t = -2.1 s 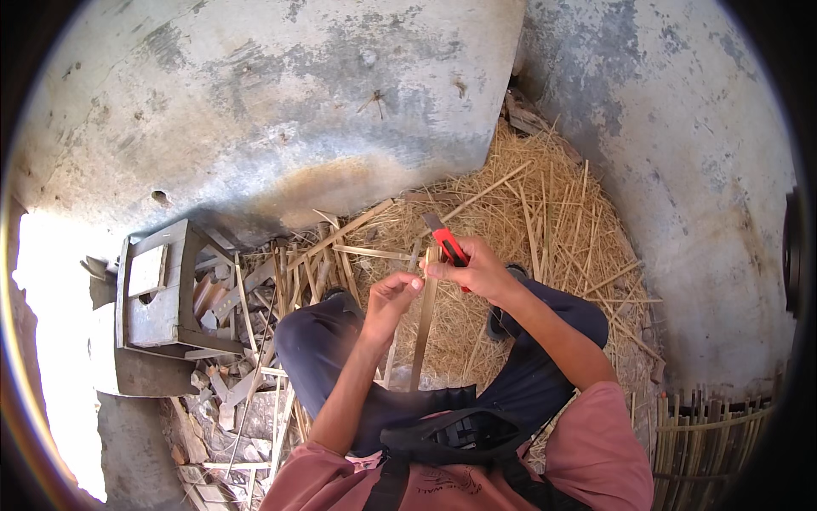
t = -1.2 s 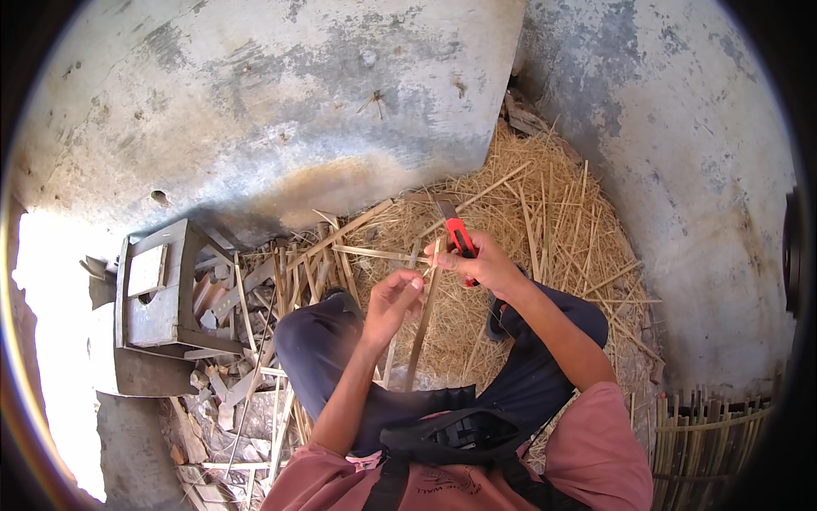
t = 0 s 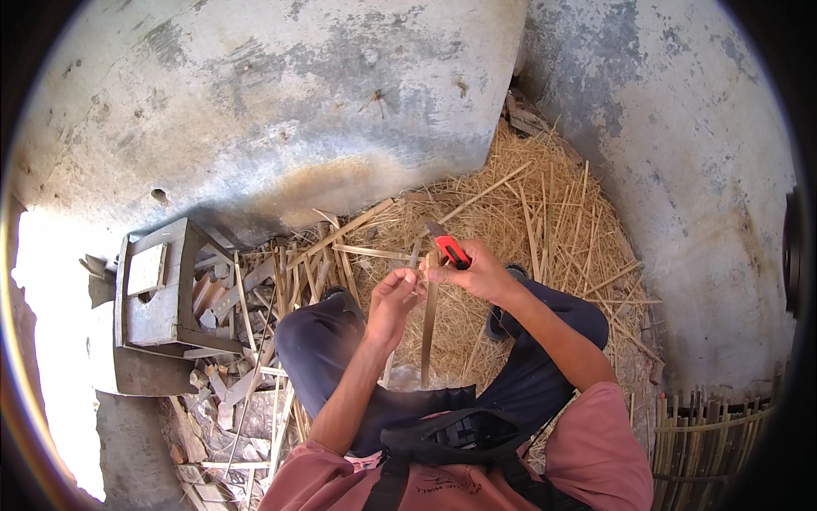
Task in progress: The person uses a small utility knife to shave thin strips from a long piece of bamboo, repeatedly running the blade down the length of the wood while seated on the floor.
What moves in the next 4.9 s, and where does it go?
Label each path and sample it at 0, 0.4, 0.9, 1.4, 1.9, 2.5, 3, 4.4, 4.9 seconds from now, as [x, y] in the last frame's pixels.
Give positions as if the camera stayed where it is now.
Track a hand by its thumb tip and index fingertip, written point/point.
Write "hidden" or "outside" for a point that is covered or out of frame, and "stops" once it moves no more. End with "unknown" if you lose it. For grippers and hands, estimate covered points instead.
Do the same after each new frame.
red utility knife: [449, 249] [444, 253] [441, 260] [495, 240] [514, 223] [476, 244] [474, 234] [440, 265] [437, 267]
long flat bamboo strip: [429, 317] [431, 310] [428, 306] [482, 313] [461, 281] [434, 285] [416, 290] [402, 297] [400, 297]
left hand: [411, 275]/[415, 276] [399, 270]/[401, 274] [391, 267]/[390, 271] [324, 264]/[327, 267] [411, 271]/[411, 253] [426, 280]/[446, 292] [427, 276]/[428, 290] [412, 270]/[415, 280] [412, 270]/[406, 275]
right hand: [428, 275]/[426, 268] [424, 278]/[422, 267] [423, 284]/[422, 273] [471, 271]/[469, 262] [486, 247]/[474, 233] [452, 269]/[430, 249] [460, 245]/[448, 233] [441, 272]/[450, 264] [442, 273]/[446, 263]

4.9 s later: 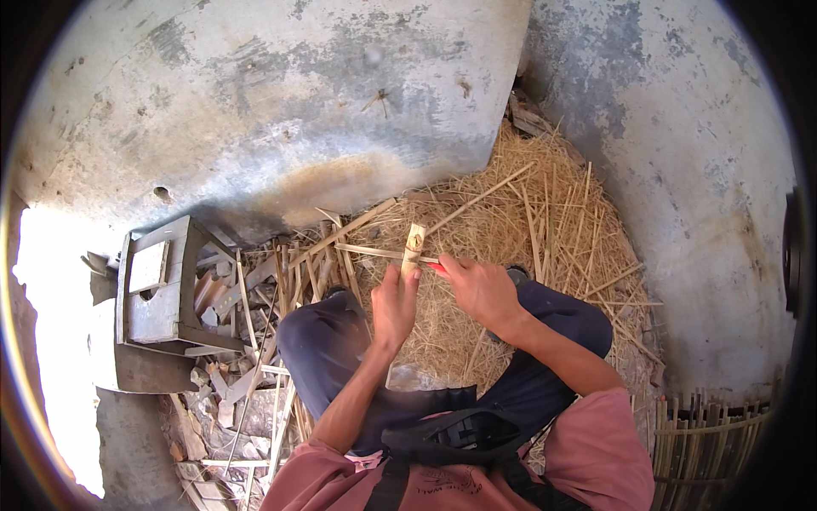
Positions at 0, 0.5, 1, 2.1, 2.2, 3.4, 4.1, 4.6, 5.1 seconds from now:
red utility knife: [438, 267] [438, 266] [437, 266] [457, 245] [458, 244] [457, 242] [462, 242] [439, 263] [436, 266]
left hand: [414, 270]/[407, 275] [416, 270]/[410, 276] [417, 270]/[410, 275] [429, 280]/[416, 265] [431, 281]/[417, 265] [424, 279]/[419, 275] [414, 271]/[417, 272] stops
right hand: [443, 273]/[447, 263] [444, 276]/[447, 263] [442, 276]/[443, 261] [430, 269]/[433, 250] [430, 269]/[433, 249] [434, 267]/[431, 247] [438, 256]/[433, 243] [435, 269]/[436, 260] [433, 273]/[436, 262]

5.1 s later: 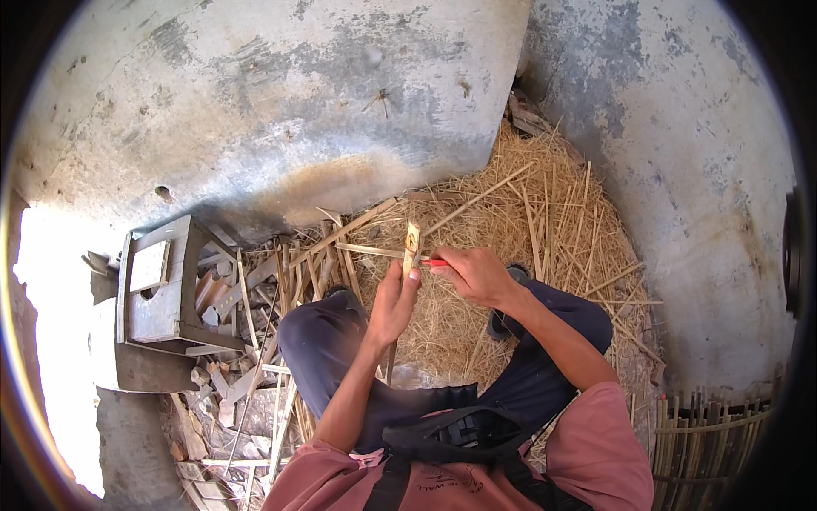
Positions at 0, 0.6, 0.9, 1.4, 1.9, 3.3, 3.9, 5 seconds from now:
red utility knife: [437, 263] [434, 265] [431, 264] [431, 261] [427, 262] [458, 239] [453, 246] [452, 244]
long flat bamboo strip: [402, 296] [404, 296] [403, 296] [404, 294] [403, 297] [402, 300] [411, 306] [426, 310]
right hand: [434, 270]/[437, 260] [437, 270]/[438, 258] [436, 271]/[440, 259] [433, 267]/[441, 259] [428, 268]/[426, 249] [438, 250]/[435, 242] [432, 262]/[439, 261] [434, 262]/[442, 263]

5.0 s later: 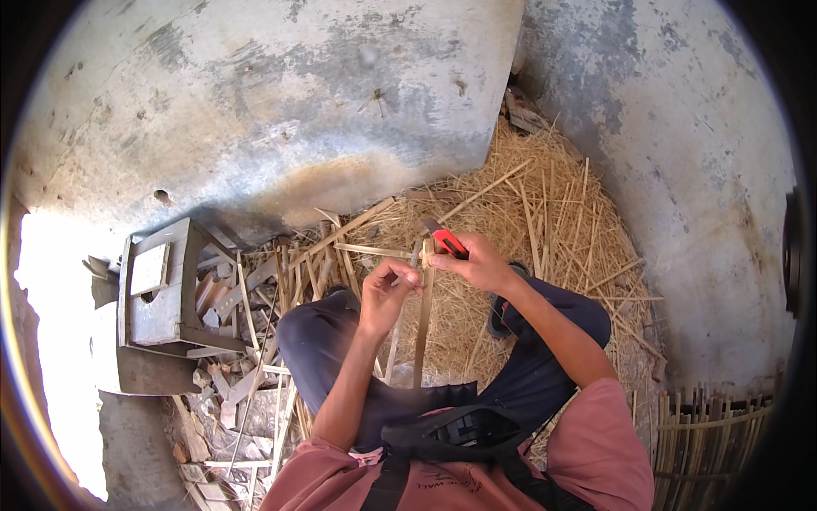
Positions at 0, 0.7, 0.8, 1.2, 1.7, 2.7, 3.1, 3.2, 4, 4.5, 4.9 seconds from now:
red utility knife: [448, 243] [445, 244] [445, 244] [444, 248] [439, 253] [482, 220] [454, 231] [451, 230] [445, 238] [444, 237] [440, 248]
long flat bamboo strip: [424, 309] [421, 309] [424, 309] [425, 309] [423, 309] [426, 274] [408, 269] stops
left hand: [415, 275]/[413, 275] [408, 269]/[404, 269] [410, 270]/[406, 269] [405, 266]/[408, 267] [405, 266]/[408, 267] [430, 280]/[435, 273] [408, 265]/[411, 262] [407, 265]/[409, 261] [417, 272]/[409, 260] [418, 277]/[405, 254] [433, 288]/[402, 245]
right hand: [430, 261]/[439, 262] [427, 262]/[431, 256] [428, 261]/[433, 256] [426, 267]/[433, 257] [421, 268]/[428, 263] [457, 228]/[446, 220] [457, 236]/[456, 219] [456, 235]/[455, 225] [454, 235]/[453, 261] [457, 230]/[450, 261] [443, 254]/[446, 245]

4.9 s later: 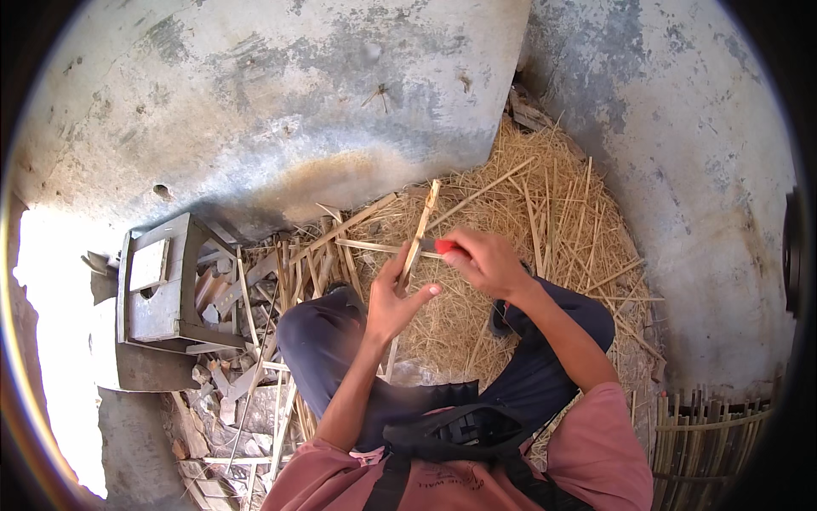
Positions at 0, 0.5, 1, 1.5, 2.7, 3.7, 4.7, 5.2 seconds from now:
red utility knife: [444, 247] [458, 229] [454, 233] [441, 249] [452, 226] [450, 223] [478, 218] [475, 226]
left hand: [436, 287]/[405, 243] [439, 284]/[399, 239] [442, 286]/[398, 239] [443, 290]/[402, 241] [415, 266]/[414, 247] [417, 265]/[406, 257] [416, 264]/[416, 273] [423, 269]/[411, 279]
right hand: [447, 253]/[450, 243] [462, 231]/[456, 237] [461, 234]/[460, 240] [444, 257]/[447, 248] [450, 233]/[453, 223] [447, 232]/[453, 219] [463, 220]/[466, 216] [446, 233]/[453, 228]

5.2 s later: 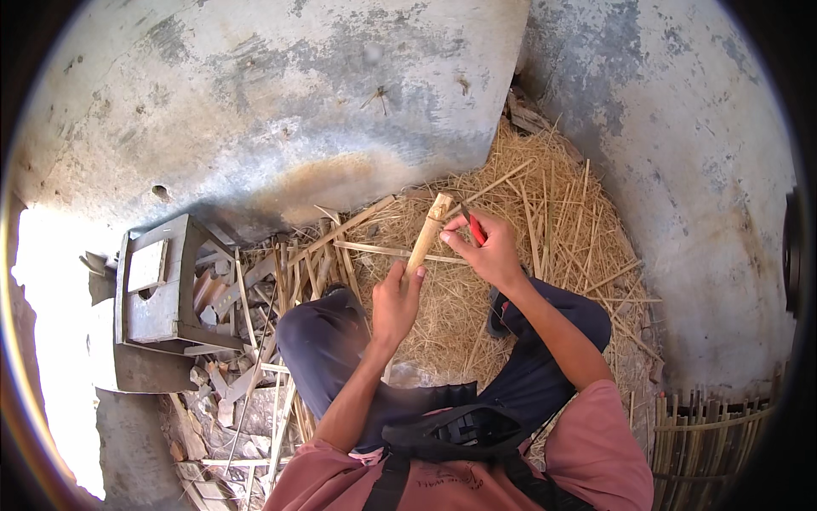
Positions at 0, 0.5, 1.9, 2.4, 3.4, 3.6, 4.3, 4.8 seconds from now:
red utility knife: [475, 227] [468, 230] [477, 231] [477, 234] [451, 272] [450, 274] stops
left hand: [422, 270]/[410, 280] [425, 274]/[423, 288] [443, 278]/[423, 266] [418, 265]/[416, 264] [419, 264]/[410, 269] stops
right hand: [446, 234]/[453, 229] [444, 237]/[441, 239] [444, 234]/[448, 227] [444, 239]/[448, 231] [441, 270]/[442, 276] [438, 268]/[439, 277] stops

